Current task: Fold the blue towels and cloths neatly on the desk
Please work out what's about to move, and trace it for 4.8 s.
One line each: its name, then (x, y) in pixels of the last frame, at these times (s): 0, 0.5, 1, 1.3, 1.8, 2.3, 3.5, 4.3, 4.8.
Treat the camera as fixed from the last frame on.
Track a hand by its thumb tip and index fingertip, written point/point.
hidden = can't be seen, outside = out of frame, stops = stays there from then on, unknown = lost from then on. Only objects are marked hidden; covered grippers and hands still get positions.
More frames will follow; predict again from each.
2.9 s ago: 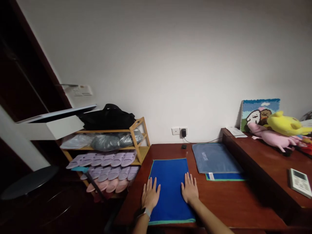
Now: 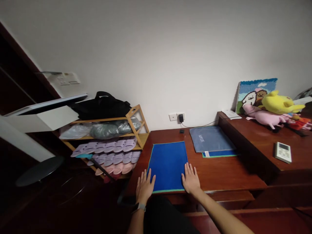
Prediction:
left hand: (153, 177)/(148, 170) (154, 178)/(149, 170) (163, 178)/(161, 169) (180, 178)/(178, 169) (153, 185)/(147, 176) (154, 184)/(148, 175) (154, 171)/(150, 164) (169, 156)/(166, 151) unknown
right hand: (183, 175)/(185, 165) (182, 183)/(185, 172) (181, 183)/(185, 172) (181, 183)/(184, 173) (180, 178)/(183, 168) (180, 163)/(183, 156) (178, 153)/(182, 147) (179, 153)/(183, 148) (178, 147)/(181, 142)

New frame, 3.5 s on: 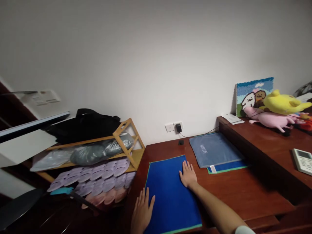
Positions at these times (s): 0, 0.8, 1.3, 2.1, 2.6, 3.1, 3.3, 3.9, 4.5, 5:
gray-blue cloth with lettering: (214, 150) (214, 150) (214, 150) (214, 150) (214, 150) (214, 150) (212, 147) (219, 162) (225, 174) (203, 180)
blue cloth with green trim and white tag: (228, 166) (228, 166) (228, 166) (228, 166) (228, 166) (228, 166) (234, 163) (245, 184) (258, 209) (260, 222)
left hand: (153, 198)/(148, 188) (169, 175)/(165, 168) unknown
right hand: (180, 169)/(183, 161) (181, 170)/(184, 162) (179, 162)/(182, 155) (179, 163)/(183, 156) (179, 162)/(182, 155) (185, 164)/(184, 157) (208, 164)/(208, 157) (214, 184)/(214, 173) (218, 206)/(217, 192) (190, 228)/(186, 227)

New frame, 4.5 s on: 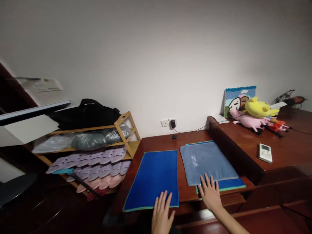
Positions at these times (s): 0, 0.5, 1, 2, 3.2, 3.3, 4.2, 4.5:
blue cloth with green trim: (156, 177) (157, 177) (158, 178) (217, 179) (208, 162) (209, 163) (210, 169) (211, 170)
gray-blue cloth with lettering: (206, 162) (190, 165) stops
left hand: (169, 209)/(171, 193) (130, 215)/(136, 207) (120, 220)/(126, 212) (179, 145)/(178, 142) (194, 190)/(201, 185) (195, 191)/(202, 186) (199, 197)/(201, 198) (200, 199)/(202, 198)
right hand: (199, 187)/(200, 177) (175, 202)/(172, 202) (177, 195)/(170, 192) (249, 133)/(242, 131) (241, 178)/(238, 175) (242, 180)/(238, 176) (245, 191)/(239, 187) (245, 195)/(242, 193)

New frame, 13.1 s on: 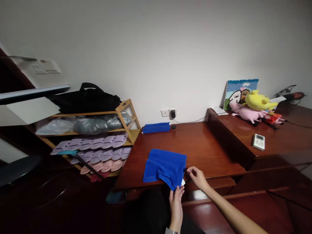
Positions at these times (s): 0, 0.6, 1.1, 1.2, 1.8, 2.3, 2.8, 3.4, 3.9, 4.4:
long plain blue towel: (166, 167) (163, 169) (163, 171) (162, 171) (175, 182) (185, 155) (175, 141) (173, 155) (176, 160) (173, 162)
right hand: (188, 172)/(186, 171) (173, 186)/(174, 189) (176, 177)/(176, 181) (181, 170)/(180, 173) (243, 148)/(243, 148) (229, 123)/(231, 124) (220, 144)/(220, 149) (222, 160)/(222, 166) (226, 168)/(228, 170) (202, 145)/(202, 141)

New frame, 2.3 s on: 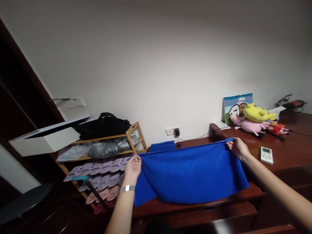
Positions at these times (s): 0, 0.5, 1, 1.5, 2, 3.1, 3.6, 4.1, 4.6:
long plain blue towel: (189, 174) (180, 160) (180, 176) (183, 182) (182, 184) (179, 178) stops
left hand: (136, 156)/(133, 155) (137, 182)/(132, 184) (139, 202)/(140, 201) (138, 211)/(137, 209) unknown
right hand: (232, 138)/(233, 139) (227, 161)/(229, 167) (233, 179)/(236, 187) (241, 190)/(245, 192) (210, 163)/(209, 158) (212, 166)/(211, 160) (212, 166)/(212, 160) (211, 164)/(210, 160) (157, 175)/(158, 169)

